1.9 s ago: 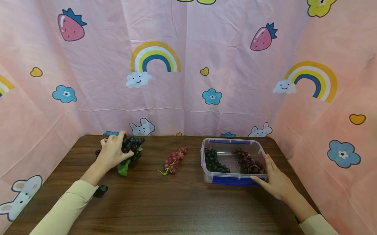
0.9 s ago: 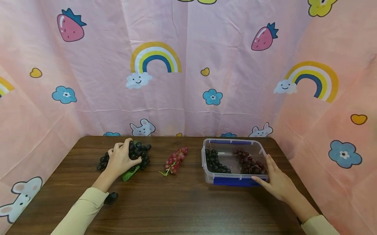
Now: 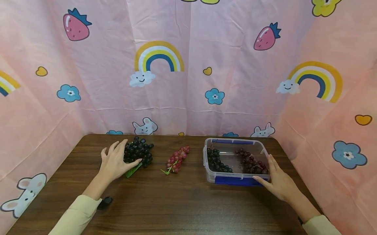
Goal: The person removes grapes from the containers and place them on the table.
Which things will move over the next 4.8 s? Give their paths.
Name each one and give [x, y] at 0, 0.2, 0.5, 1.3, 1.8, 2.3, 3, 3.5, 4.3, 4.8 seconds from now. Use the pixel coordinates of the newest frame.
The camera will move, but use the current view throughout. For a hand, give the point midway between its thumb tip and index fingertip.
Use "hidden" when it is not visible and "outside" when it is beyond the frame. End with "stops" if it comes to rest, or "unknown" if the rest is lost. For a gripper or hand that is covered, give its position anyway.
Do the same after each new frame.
left hand: [128, 150] [128, 152] [130, 158] [143, 167] [158, 170] [180, 169] [199, 166] [211, 158] [219, 162] [219, 164]

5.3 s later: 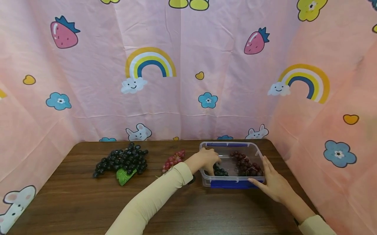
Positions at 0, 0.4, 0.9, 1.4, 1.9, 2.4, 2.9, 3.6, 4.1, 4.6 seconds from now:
small black grape bunch: [217, 169] [218, 170] [219, 170] [220, 168] [222, 162] [222, 160] [223, 159] [222, 161] [220, 165] [216, 170]
left hand: [211, 171] [212, 171] [214, 171] [216, 167] [217, 165] [218, 164] [219, 163] [219, 165] [217, 167] [213, 172]

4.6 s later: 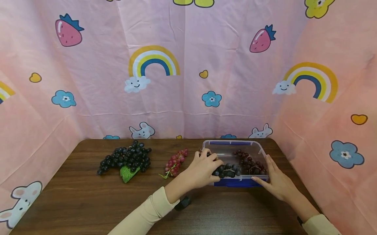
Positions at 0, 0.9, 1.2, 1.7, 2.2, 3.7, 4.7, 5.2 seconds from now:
small black grape bunch: [220, 170] [204, 182] [198, 185] [189, 190] [174, 193] [126, 195] [115, 199] [114, 200]
left hand: [217, 171] [202, 185] [197, 189] [187, 193] [173, 195] [129, 198] [116, 202] [118, 200]

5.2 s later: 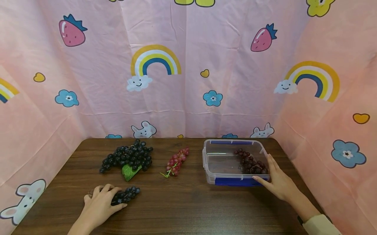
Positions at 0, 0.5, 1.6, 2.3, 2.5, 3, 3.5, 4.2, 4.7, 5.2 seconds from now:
left hand: [120, 198] [113, 198] [146, 214] [176, 207] [186, 201] [207, 185] [222, 171] [231, 164] [240, 161] [248, 167]

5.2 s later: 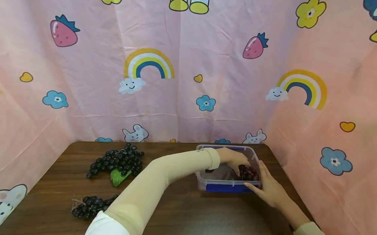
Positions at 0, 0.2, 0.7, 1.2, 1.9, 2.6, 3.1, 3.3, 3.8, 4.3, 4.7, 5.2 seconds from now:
dark red grape bunch: [247, 172] [248, 172] [248, 172] [248, 172] [247, 171] [246, 165] [244, 161] [244, 159] [242, 157] [241, 157] [236, 158] [227, 160]
left hand: [240, 172] [240, 173] [241, 176] [241, 177] [240, 175] [238, 166] [236, 161] [236, 160] [234, 158] [233, 158] [228, 159] [219, 162]

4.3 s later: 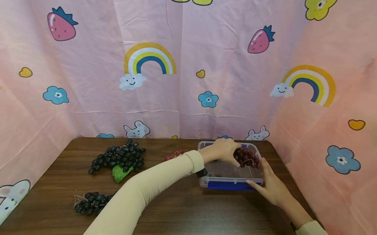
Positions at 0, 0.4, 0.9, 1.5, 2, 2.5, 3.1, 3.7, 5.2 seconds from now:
dark red grape bunch: [244, 157] [239, 157] [230, 159] [214, 159] [198, 160] [187, 166] [183, 181] [178, 191] [174, 190]
left hand: [235, 156] [231, 157] [222, 159] [206, 160] [192, 162] [179, 169] [175, 184] [170, 192] [165, 193]

